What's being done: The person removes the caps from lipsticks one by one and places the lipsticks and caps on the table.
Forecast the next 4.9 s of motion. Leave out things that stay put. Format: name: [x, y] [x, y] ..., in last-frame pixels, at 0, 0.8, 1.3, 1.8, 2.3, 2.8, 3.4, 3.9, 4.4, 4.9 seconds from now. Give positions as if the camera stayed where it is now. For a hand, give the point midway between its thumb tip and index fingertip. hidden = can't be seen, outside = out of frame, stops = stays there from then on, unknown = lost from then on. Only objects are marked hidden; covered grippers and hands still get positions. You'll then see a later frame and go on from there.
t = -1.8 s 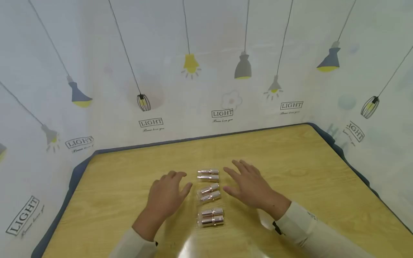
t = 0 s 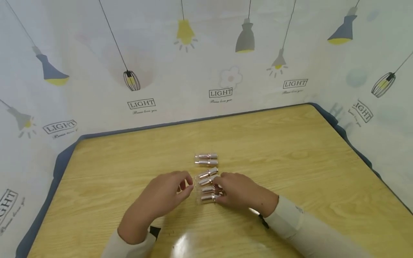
rose-gold lipstick: [211, 198] [210, 179] [210, 175] [210, 174] [210, 175] [214, 185] [214, 193] stops
rose-gold lipstick: [211, 190] [210, 171] [209, 168] stops
rose-gold lipstick: [208, 181] [207, 164] stops
rose-gold lipstick: [208, 173] [206, 158] stops
rose-gold lipstick: [207, 163] [206, 151] stops
rose-gold lipstick: [206, 156] [204, 146] stops
clear lipstick cap: [203, 199] [203, 179] [203, 176] [204, 176] [204, 176] [206, 185] [205, 193] stops
clear lipstick cap: [203, 191] [203, 172] stops
left hand: [194, 185] [196, 185] [197, 188] [200, 189] [200, 189] [201, 183] [207, 190] stops
right hand: [216, 191] [215, 175] [213, 170] [215, 172] [215, 175] [217, 185] [218, 193] stops

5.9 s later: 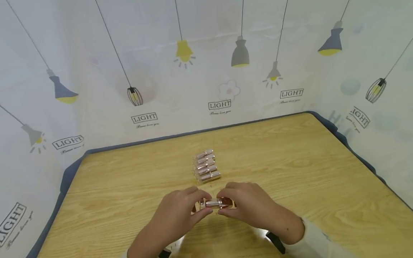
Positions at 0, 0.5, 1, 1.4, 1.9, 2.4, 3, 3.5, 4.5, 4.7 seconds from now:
rose-gold lipstick: [219, 204] [220, 203] [225, 197] [226, 193] [227, 191] [228, 190] [230, 187] [231, 185] [228, 189] [226, 187]
clear lipstick cap: [208, 204] [207, 204] [203, 198] [204, 197] [202, 195] [205, 192] [206, 193] [208, 191] stops
left hand: [211, 202] [211, 203] [204, 196] [204, 196] [202, 195] [206, 193] [206, 194] [210, 189] [206, 197] [206, 196]
right hand: [219, 204] [222, 207] [226, 199] [228, 196] [228, 195] [228, 193] [230, 191] [232, 189] [226, 190] [223, 188]

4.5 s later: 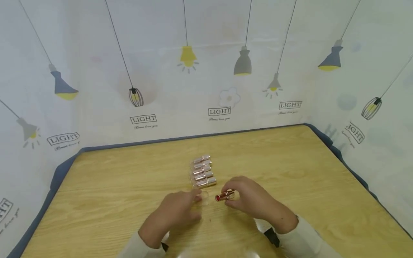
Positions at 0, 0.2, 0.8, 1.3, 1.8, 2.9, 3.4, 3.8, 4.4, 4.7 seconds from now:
rose-gold lipstick: [225, 196] [221, 193] [219, 192] stops
rose-gold lipstick: [206, 182] [206, 182] [206, 182] [206, 182] [206, 182] [205, 183] [206, 178] [211, 172] [216, 185] [216, 189]
clear lipstick cap: [199, 184] [199, 184] [199, 184] [199, 184] [199, 184] [199, 185] [199, 179] [202, 172] [206, 184] [206, 188]
right hand: [223, 196] [220, 194] [219, 195] [216, 194] [219, 190] [210, 180] [209, 177] [215, 172] [219, 185] [220, 188]

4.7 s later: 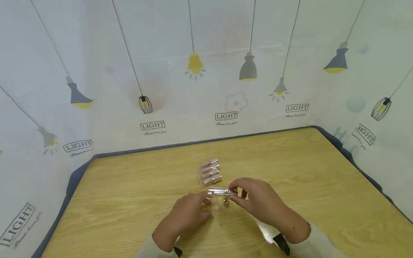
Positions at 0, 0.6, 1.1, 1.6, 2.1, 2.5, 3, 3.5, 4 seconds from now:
rose-gold lipstick: [225, 192] [225, 196] [226, 199] [226, 200] [228, 209] [229, 210] [235, 207] [236, 201] [237, 192]
clear lipstick cap: [214, 191] [214, 195] [218, 200] [216, 202] [217, 208] [218, 209] [212, 206] [210, 199] [210, 204]
left hand: [213, 202] [195, 182] [216, 189] [218, 201] [221, 206] [222, 208] [215, 204] [211, 198] [212, 202]
right hand: [229, 191] [228, 194] [228, 198] [228, 198] [230, 210] [230, 210] [235, 209] [238, 203] [238, 195]

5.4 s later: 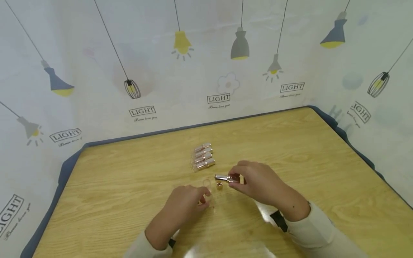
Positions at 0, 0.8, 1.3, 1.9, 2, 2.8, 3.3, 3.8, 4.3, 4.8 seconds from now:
rose-gold lipstick: [228, 178] [227, 179] [227, 177] [227, 176] [227, 175] [224, 186] [222, 192] stops
left hand: [210, 197] [210, 196] [211, 194] [212, 192] [211, 192] [205, 182] stops
right hand: [229, 182] [229, 182] [228, 179] [226, 178] [226, 179] [221, 189] [221, 193] [222, 194] [227, 192] [224, 166]

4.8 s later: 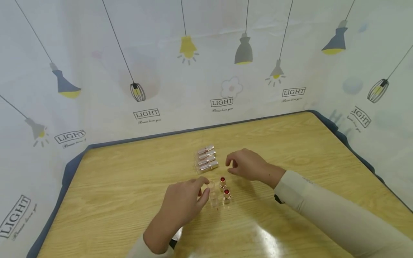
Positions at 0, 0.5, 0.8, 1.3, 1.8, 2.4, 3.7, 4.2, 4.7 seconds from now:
rose-gold lipstick: [210, 166] [209, 166] [209, 166] [210, 167] [218, 161] [217, 173] [221, 185] stops
left hand: [209, 184] [208, 184] [207, 184] [207, 184] [208, 184] [208, 172] [216, 184] stops
right hand: [227, 168] [216, 165] [212, 165] [214, 167] [221, 163] [221, 173] [223, 184] stops

